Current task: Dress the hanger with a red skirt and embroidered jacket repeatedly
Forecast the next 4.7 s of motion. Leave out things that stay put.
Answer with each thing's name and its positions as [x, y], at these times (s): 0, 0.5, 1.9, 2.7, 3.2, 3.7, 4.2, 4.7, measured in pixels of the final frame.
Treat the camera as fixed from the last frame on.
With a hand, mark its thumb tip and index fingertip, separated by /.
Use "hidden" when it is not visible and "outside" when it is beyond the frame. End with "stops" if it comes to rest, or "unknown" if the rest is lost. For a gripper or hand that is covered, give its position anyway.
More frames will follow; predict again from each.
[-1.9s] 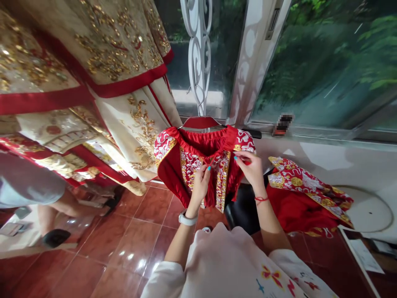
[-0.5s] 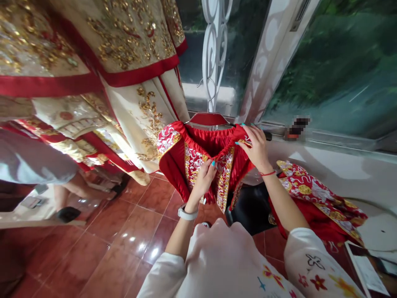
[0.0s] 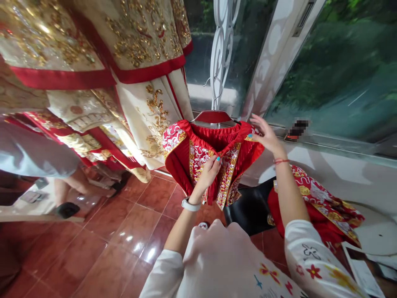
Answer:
red pleated skirt with embroidered panels: [211, 159] [214, 161] [214, 163] [219, 164] [213, 160] [214, 162] [215, 164] [216, 166]
right hand: [248, 133]/[248, 118] [256, 142]/[249, 131] [209, 144]/[214, 145] [216, 146]/[222, 147] [212, 145]/[218, 144] [209, 134]/[215, 145] [214, 142]/[218, 148] [219, 146]/[223, 148]

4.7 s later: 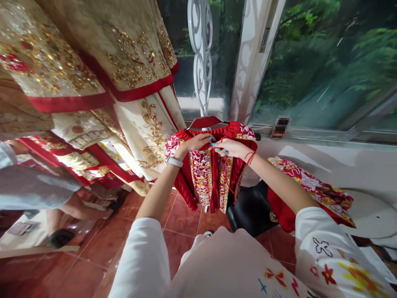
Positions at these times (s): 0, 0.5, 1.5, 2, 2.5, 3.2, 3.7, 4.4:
left hand: [212, 139]/[216, 143] [212, 131]/[211, 132] [105, 152]/[100, 154] [158, 163]/[151, 157] [200, 147]/[200, 146] [190, 146]/[189, 151] [198, 153]/[201, 148] [203, 142]/[209, 136]
right hand: [210, 147]/[214, 148] [209, 143]/[211, 148] [222, 141]/[225, 147] [221, 136]/[220, 138] [222, 138]/[221, 140] [226, 136]/[224, 132] [230, 145]/[224, 144] [204, 142]/[204, 145]

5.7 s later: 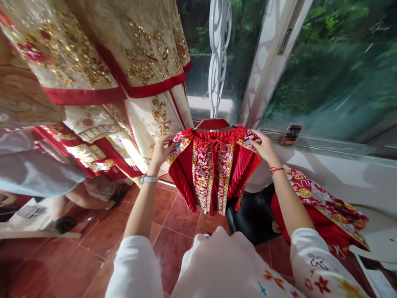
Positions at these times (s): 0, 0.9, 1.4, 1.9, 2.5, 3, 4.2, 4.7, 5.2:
red pleated skirt with embroidered panels: [213, 167] [211, 165] [210, 167] [214, 165] [217, 164] [213, 166] [212, 158] stops
left hand: [176, 144]/[174, 136] [195, 157]/[194, 155] [190, 153]/[185, 141] [187, 142]/[187, 143] [187, 143]/[186, 137] [175, 151]/[174, 147] unknown
right hand: [249, 140]/[249, 130] [238, 131]/[232, 130] [244, 146]/[245, 130] [248, 141]/[254, 122] [249, 142]/[244, 122] [249, 145]/[253, 129] unknown

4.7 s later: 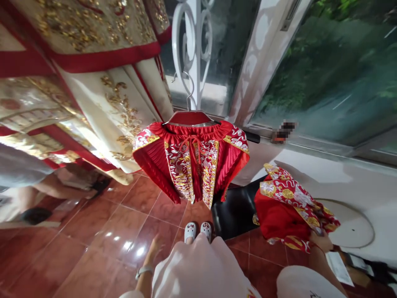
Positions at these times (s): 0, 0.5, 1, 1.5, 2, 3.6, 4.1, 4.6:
red pleated skirt with embroidered panels: [191, 161] [191, 161] [191, 161] [191, 161] [191, 161] [187, 161] [194, 171] [190, 180]
red and gold embroidered jacket: hidden [306, 227] [216, 223] [176, 222] [170, 202] hidden [69, 219] [79, 191]

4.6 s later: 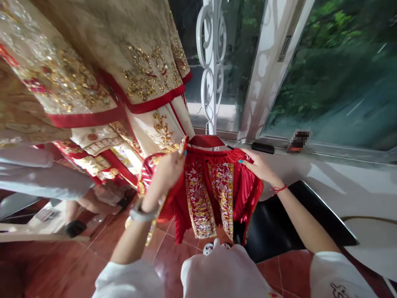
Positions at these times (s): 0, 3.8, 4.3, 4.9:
red pleated skirt with embroidered panels: [214, 189] [229, 182] stops
red and gold embroidered jacket: [158, 186] [203, 198] [213, 190] [210, 181]
left hand: [183, 153]/[184, 151] [184, 163]/[184, 159] [195, 166]/[198, 162] [191, 162]/[196, 153]

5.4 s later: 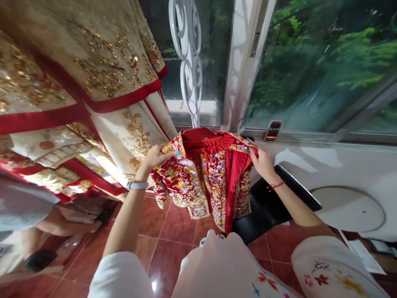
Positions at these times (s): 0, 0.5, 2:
left hand: [178, 153]/[173, 151] [173, 153]/[167, 149] [180, 170]/[164, 161]
right hand: [251, 149]/[245, 140] [251, 168]/[242, 158] [227, 202]/[221, 190]

